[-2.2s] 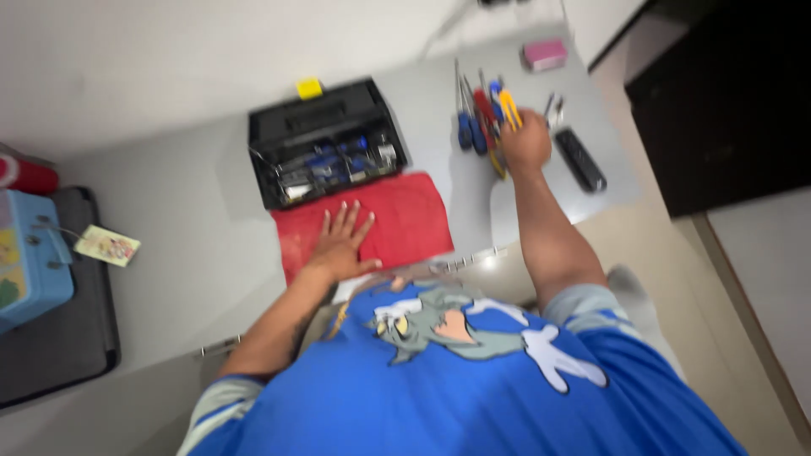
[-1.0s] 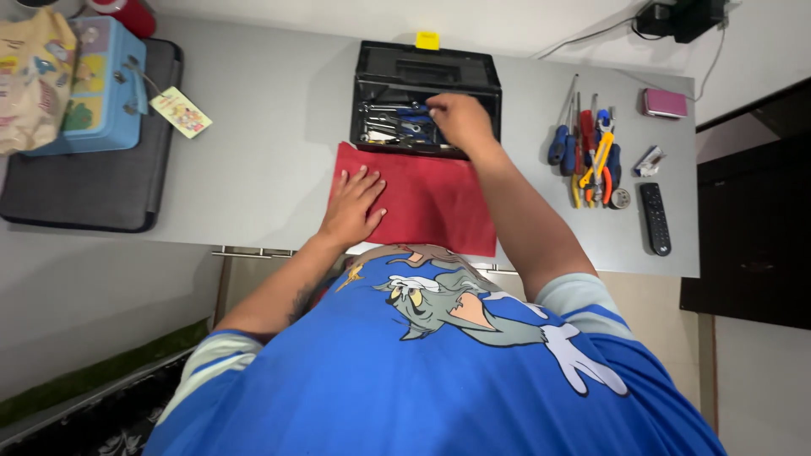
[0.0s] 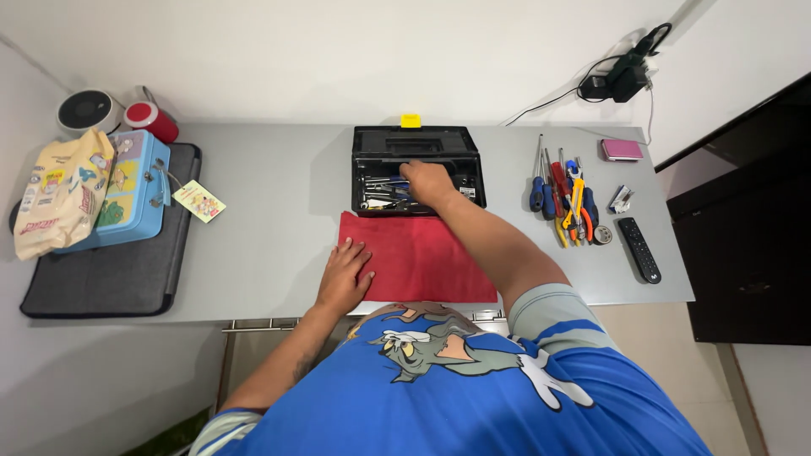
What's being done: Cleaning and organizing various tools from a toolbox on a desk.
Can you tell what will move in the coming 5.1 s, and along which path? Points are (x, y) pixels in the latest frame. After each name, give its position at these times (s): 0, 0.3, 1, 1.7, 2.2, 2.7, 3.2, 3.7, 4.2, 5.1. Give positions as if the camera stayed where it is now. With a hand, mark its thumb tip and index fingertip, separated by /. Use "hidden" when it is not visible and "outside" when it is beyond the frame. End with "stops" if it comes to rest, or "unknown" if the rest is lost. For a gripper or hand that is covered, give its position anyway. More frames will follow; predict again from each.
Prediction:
red cloth: (416, 258) (416, 258) (416, 258) (429, 264) (429, 263) (428, 264) (432, 262) (430, 261) (431, 263) (423, 262)
small silver wrench: (395, 180) (418, 182) (421, 265) (403, 255) (383, 259) (391, 261) (389, 260) (373, 247) (373, 247) (387, 233)
left hand: (372, 275)/(369, 255) (366, 274)/(364, 253) (374, 273)/(360, 262) (358, 261)/(358, 253) (359, 249)/(362, 247) (372, 257)/(377, 254) (371, 253)/(374, 251) stops
right hand: (412, 181)/(409, 177) (439, 187)/(437, 186) (432, 268)/(430, 258) (415, 262)/(414, 258) (381, 261)/(382, 268) (400, 265)/(402, 272) (388, 260)/(388, 269) (387, 261)/(389, 278) (388, 249)/(391, 260) (399, 222)/(395, 225)

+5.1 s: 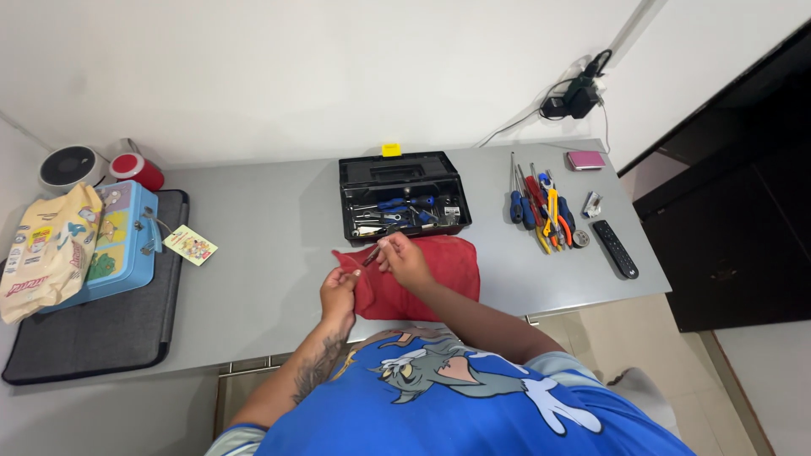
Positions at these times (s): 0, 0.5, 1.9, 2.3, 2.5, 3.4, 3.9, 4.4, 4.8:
small silver wrench: (374, 255) (412, 263) (516, 242) (529, 242) stops
small blue-handled screwdriver: (387, 204) (387, 204) (387, 204) (387, 204) (387, 204) (384, 214) (404, 255) (384, 278) (385, 282)
left hand: (358, 271)/(354, 268) (345, 280)/(348, 273) (428, 323)/(431, 292) (392, 303)/(384, 277) (396, 301)/(387, 272) (393, 300)/(384, 270) (352, 291)/(331, 279) (361, 287)/(368, 272) (368, 285)/(367, 278)
right hand: (384, 242)/(380, 246) (436, 260)/(433, 262) (521, 257)/(525, 249) (415, 209)/(415, 201) (397, 203)/(400, 196) (393, 218)/(394, 206) (416, 256)/(410, 251) (389, 275)/(386, 284) (390, 276)/(385, 288)

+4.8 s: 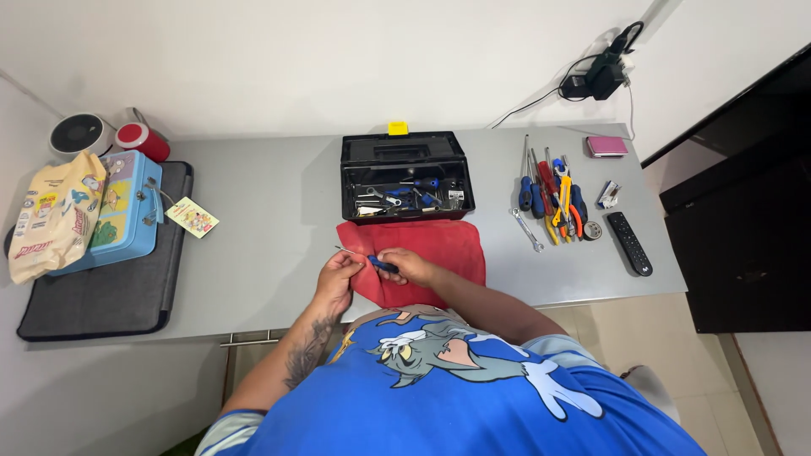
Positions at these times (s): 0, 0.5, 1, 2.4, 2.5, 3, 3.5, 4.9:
small blue-handled screwdriver: (374, 260) (376, 260) (382, 264) (378, 236) (371, 239) (372, 237) (384, 237) (516, 228)
left hand: (361, 263)/(360, 255) (361, 257)/(356, 251) (358, 255)/(357, 251) (366, 258)/(371, 250) (373, 262)/(374, 253) (381, 258)/(375, 240) (374, 251)/(383, 247) (363, 258)/(364, 255)
right hand: (382, 255)/(377, 266) (378, 270)/(380, 261) (389, 277)/(393, 265) (383, 247)/(381, 239) (375, 248)/(373, 241) (366, 237)/(372, 243) (380, 235)/(384, 250) (524, 217)/(501, 221)

